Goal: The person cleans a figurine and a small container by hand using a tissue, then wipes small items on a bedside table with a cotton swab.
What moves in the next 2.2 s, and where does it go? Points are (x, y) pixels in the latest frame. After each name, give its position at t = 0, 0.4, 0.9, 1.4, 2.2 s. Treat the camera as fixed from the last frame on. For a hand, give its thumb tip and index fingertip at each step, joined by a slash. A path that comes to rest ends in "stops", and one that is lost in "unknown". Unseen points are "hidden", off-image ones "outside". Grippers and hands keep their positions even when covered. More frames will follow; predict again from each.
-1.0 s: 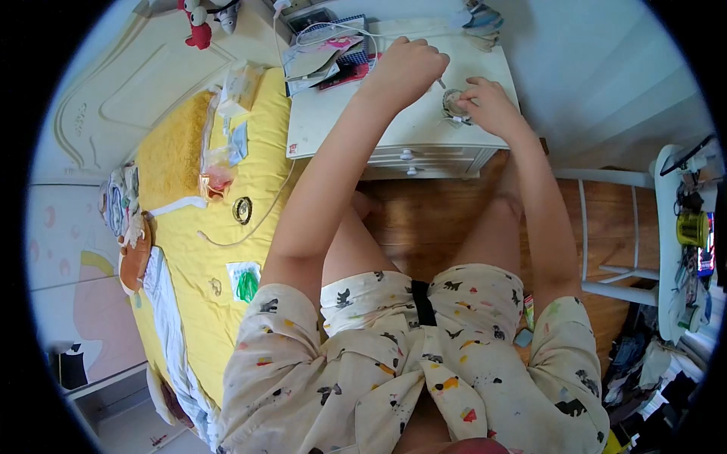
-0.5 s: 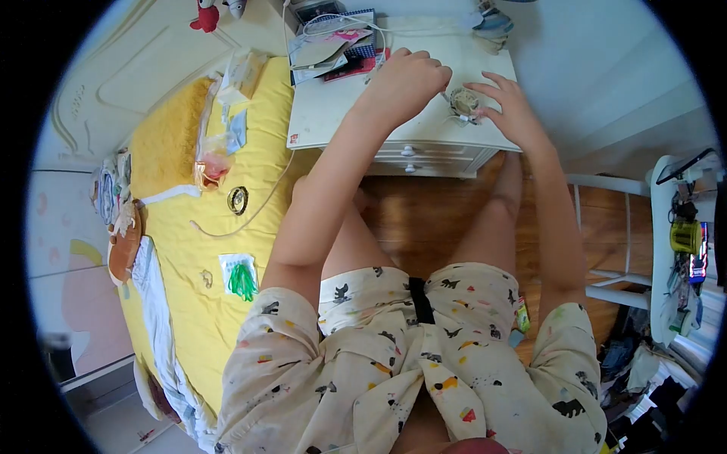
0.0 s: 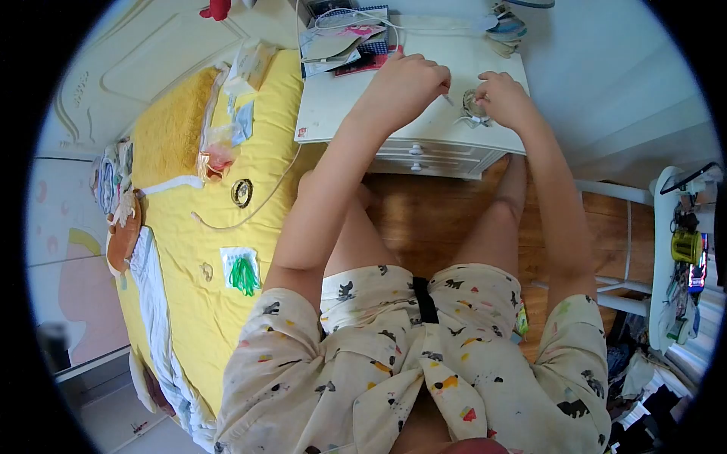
small white rolled tissue: (448, 100) (463, 128) (467, 177) (460, 200) (440, 198)
left hand: (441, 87)/(439, 82) (452, 121)/(454, 111) (439, 176)/(442, 170) (372, 109)/(369, 105) (435, 208)/(435, 196)
right hand: (481, 103)/(481, 100) (471, 142)/(473, 128) (483, 183)/(483, 174) (464, 210)/(465, 203) (442, 212)/(428, 209)

